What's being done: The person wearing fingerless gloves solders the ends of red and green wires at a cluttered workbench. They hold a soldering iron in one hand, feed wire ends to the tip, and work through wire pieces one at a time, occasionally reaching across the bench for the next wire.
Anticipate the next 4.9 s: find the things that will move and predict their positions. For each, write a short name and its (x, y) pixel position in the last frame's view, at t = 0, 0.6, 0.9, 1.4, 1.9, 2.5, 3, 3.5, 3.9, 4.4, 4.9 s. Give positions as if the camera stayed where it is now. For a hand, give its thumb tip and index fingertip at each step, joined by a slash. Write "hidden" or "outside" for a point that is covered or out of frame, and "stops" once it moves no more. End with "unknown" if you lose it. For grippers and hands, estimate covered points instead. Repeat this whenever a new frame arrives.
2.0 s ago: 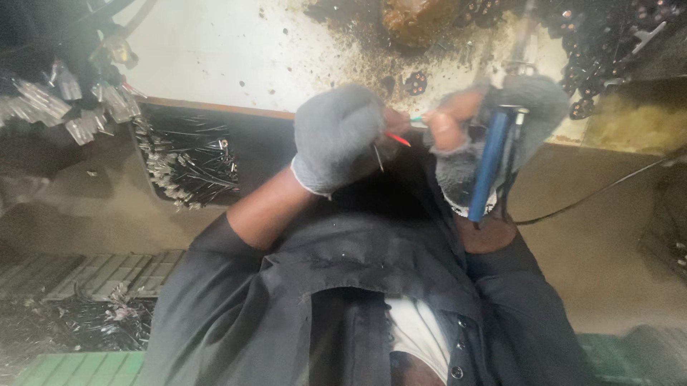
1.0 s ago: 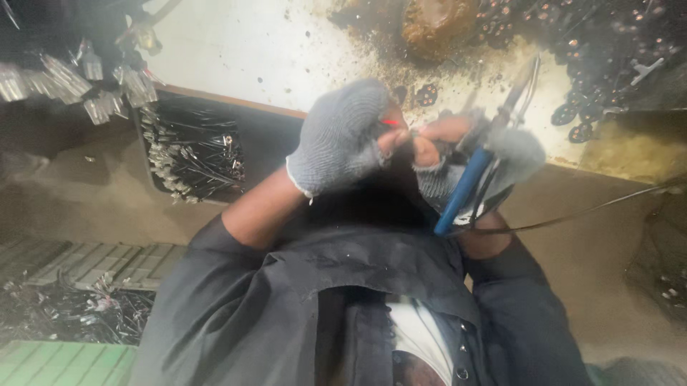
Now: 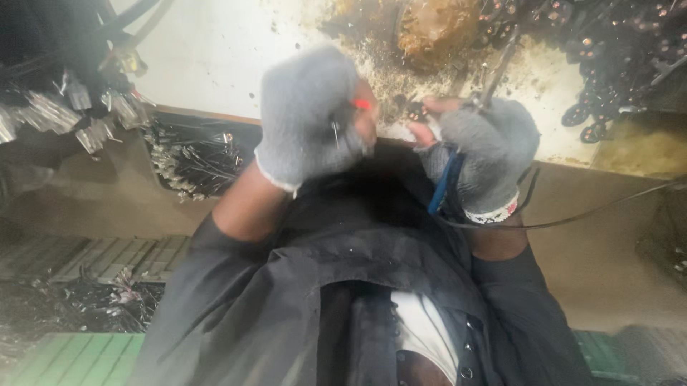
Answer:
blue-handled soldering iron: (468, 129) (463, 168) (457, 190) (444, 190) (450, 189) (445, 192) (453, 189) (514, 140) (487, 129) (517, 138) (506, 162)
cable with red and green wires: (361, 104) (405, 125) (410, 130) (413, 130) (416, 126) (416, 131) (417, 125) (412, 122) (417, 124) (402, 136) (424, 142)
small black contact disc: (415, 110) (415, 110) (415, 110) (415, 110) (415, 110) (415, 110) (415, 110) (415, 110) (415, 112) (418, 109) (429, 98)
left hand: (379, 98)/(371, 98) (399, 128)/(392, 121) (403, 138)/(397, 125) (404, 141)/(395, 130) (410, 131)/(405, 119) (407, 140)/(401, 123) (410, 125)/(398, 121) (404, 124)/(400, 117) (410, 130)/(398, 122) (383, 155)/(399, 126) (408, 149)/(406, 130)
right hand: (416, 121)/(432, 110) (426, 171)/(452, 141) (432, 190)/(448, 166) (432, 186)/(439, 176) (430, 183)/(436, 182) (429, 182)/(434, 189) (438, 173)/(447, 167) (480, 145)/(479, 117) (430, 123)/(436, 116) (439, 126)/(455, 121) (426, 150)/(435, 142)

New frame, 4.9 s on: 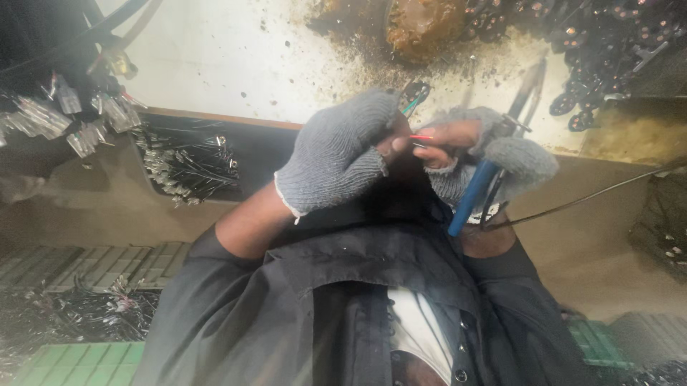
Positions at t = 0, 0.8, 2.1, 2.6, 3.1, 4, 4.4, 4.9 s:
blue-handled soldering iron: (495, 153) (495, 161) (484, 120) (496, 109) (498, 147) (453, 123) (449, 122) (446, 125)
cable with red and green wires: (414, 137) (395, 147) (353, 49) (354, 57) (383, 148) (385, 101) (392, 102) (392, 99)
small black contact disc: (416, 91) hidden outside (390, 62) (419, 124) (399, 95) stops
left hand: (400, 144)/(396, 125) (400, 136)/(369, 144) (381, 49)/(361, 46) (369, 63)/(351, 69) (398, 167)/(384, 157) (396, 112)/(368, 110) (395, 103)/(379, 104) (394, 103)/(374, 102)
right hand: (417, 145)/(426, 137) (425, 142)/(431, 138) (423, 127)/(427, 124) (428, 106)/(437, 104) (419, 133)/(441, 110) (396, 116)/(412, 88) (398, 109)/(407, 86) (410, 116)/(402, 105)

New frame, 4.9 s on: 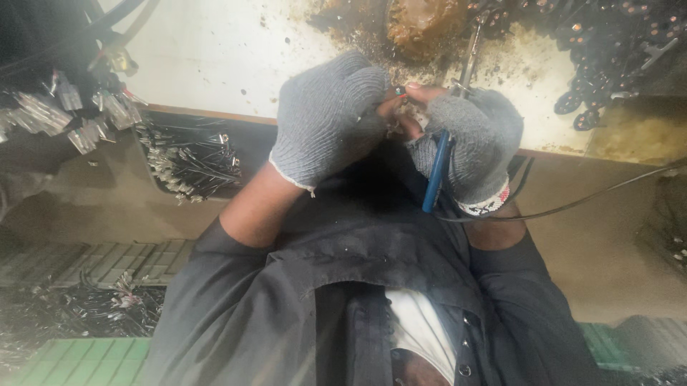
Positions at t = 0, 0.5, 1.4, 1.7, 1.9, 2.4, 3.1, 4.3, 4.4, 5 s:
blue-handled soldering iron: (450, 123) (442, 175) (438, 176) (441, 177) (439, 176) (443, 172) (489, 121) (545, 95) (515, 111) (474, 122)
small black contact disc: hidden hidden hidden hidden hidden hidden hidden hidden (459, 86) (425, 105)
left hand: (397, 101)/(377, 101) (390, 101)/(376, 104) (397, 105)/(380, 104) (401, 106)/(382, 103) (402, 107)/(379, 107) (398, 100)/(390, 93) (398, 94)/(385, 93) (400, 98)/(384, 102) (403, 98)/(388, 97) (396, 96)/(380, 101)
right hand: (413, 115)/(405, 103) (418, 164)/(427, 154) (416, 167)/(426, 152) (417, 170)/(428, 154) (414, 169)/(426, 153) (417, 169)/(430, 152) (438, 113)/(441, 118) (497, 62)/(500, 56) (479, 79)/(478, 80) (429, 93)/(441, 92)

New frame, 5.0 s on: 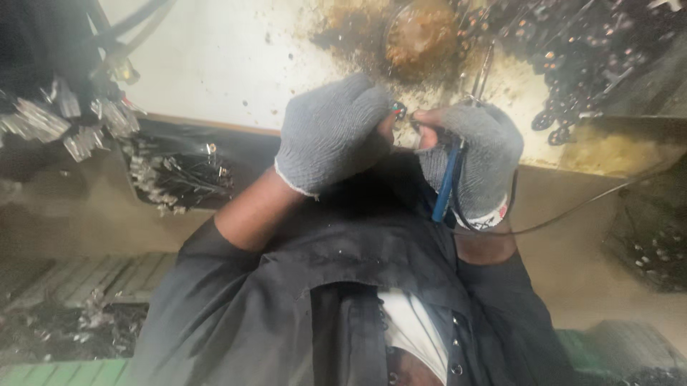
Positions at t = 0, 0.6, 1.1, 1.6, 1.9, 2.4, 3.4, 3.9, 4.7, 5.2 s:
blue-handled soldering iron: (460, 137) (432, 134) (452, 128) (458, 119) (446, 124) (447, 125) (475, 135) (477, 139) (463, 159) (479, 140)
cable with red and green wires: (393, 113) (394, 109) (351, 121) hidden hidden hidden hidden hidden hidden hidden
cable with red and green wires: hidden hidden hidden hidden hidden hidden (387, 136) (407, 160) (355, 145) (379, 145)
small black contact disc: (399, 110) (399, 106) (381, 104) hidden hidden hidden hidden hidden hidden hidden
small black contact disc: (416, 121) (415, 106) (417, 104) (420, 92) (412, 95) (406, 105) stops
left hand: (388, 112)/(374, 116) (389, 108)/(379, 107) (312, 151)/(315, 133) unknown
right hand: (420, 110)/(430, 109) (409, 135)/(396, 131) (416, 115)/(424, 116) (423, 101)/(426, 101) (415, 110)/(416, 108) (415, 112)/(424, 120) (402, 157)/(409, 132) (407, 154)/(415, 146) (392, 154)/(397, 155) (408, 143)/(420, 138)

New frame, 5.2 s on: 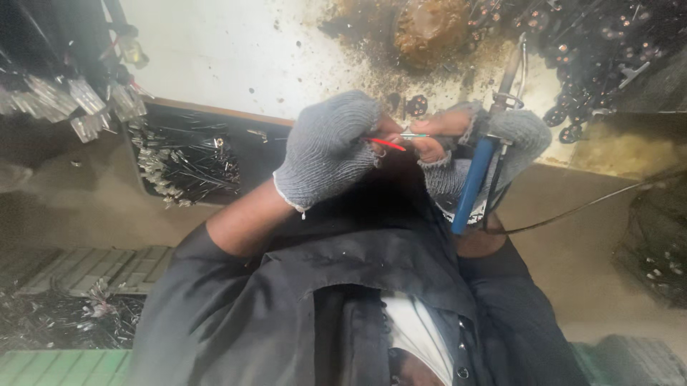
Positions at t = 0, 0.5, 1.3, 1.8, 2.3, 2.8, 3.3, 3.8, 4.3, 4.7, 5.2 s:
blue-handled soldering iron: (488, 137) (483, 133) (476, 154) (478, 126) (455, 132) (473, 162) (447, 184) (436, 189) stops
cable with red and green wires: (386, 140) (381, 136) (378, 142) (376, 66) (378, 68) (393, 133) (397, 130) (400, 134) stops
left hand: (389, 141)/(387, 129) (390, 140)/(388, 133) (391, 141)/(382, 137) (396, 76)/(376, 60) (396, 75)/(373, 70) (380, 139)/(384, 127) (386, 143)/(387, 118) (385, 140)/(380, 125) (388, 141)/(387, 123) (389, 143)/(385, 125) (387, 136)/(383, 125)
right hand: (416, 139)/(429, 134) (413, 143)/(432, 134) (405, 138)/(415, 137) (425, 113)/(435, 107) (413, 117)/(422, 102) (445, 162)/(454, 138) (424, 179)/(433, 167) (427, 173)/(426, 182) (433, 178)/(438, 170) (424, 175)/(429, 194) (424, 177)/(429, 172)

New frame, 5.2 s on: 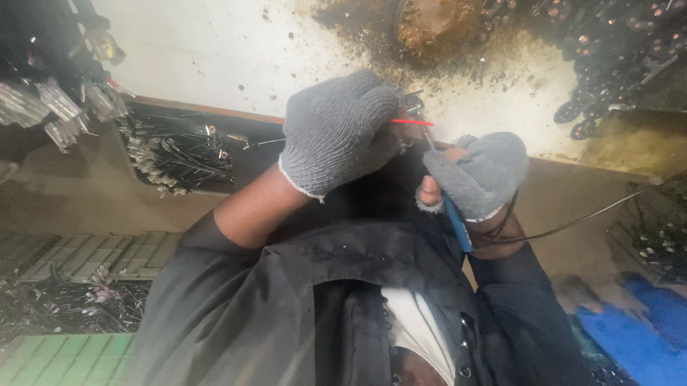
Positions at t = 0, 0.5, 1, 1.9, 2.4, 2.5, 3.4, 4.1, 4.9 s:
blue-handled soldering iron: (442, 180) (451, 174) (481, 149) (469, 113) (492, 137) (495, 132) (487, 116) (521, 110) (511, 116)
cable with red and green wires: (406, 121) (405, 122) (408, 119) (410, 118) (408, 126) (405, 129) (393, 123) (359, 4) (366, 8)
left hand: (388, 125)/(383, 114) (391, 128)/(386, 112) (392, 124)/(394, 108) (408, 120)/(385, 111) (385, 144)/(380, 127) (380, 149)/(375, 133) (390, 135)/(388, 120) (370, 6)/(360, 12) (389, 10)/(374, 9)
right hand: (426, 167)/(431, 162) (423, 166)/(433, 154) (444, 159)/(450, 149) (393, 123)/(410, 120) (416, 125)/(442, 131) (424, 123)/(437, 123) (415, 129)/(425, 118) (451, 96)/(470, 95) (436, 102)/(448, 102)

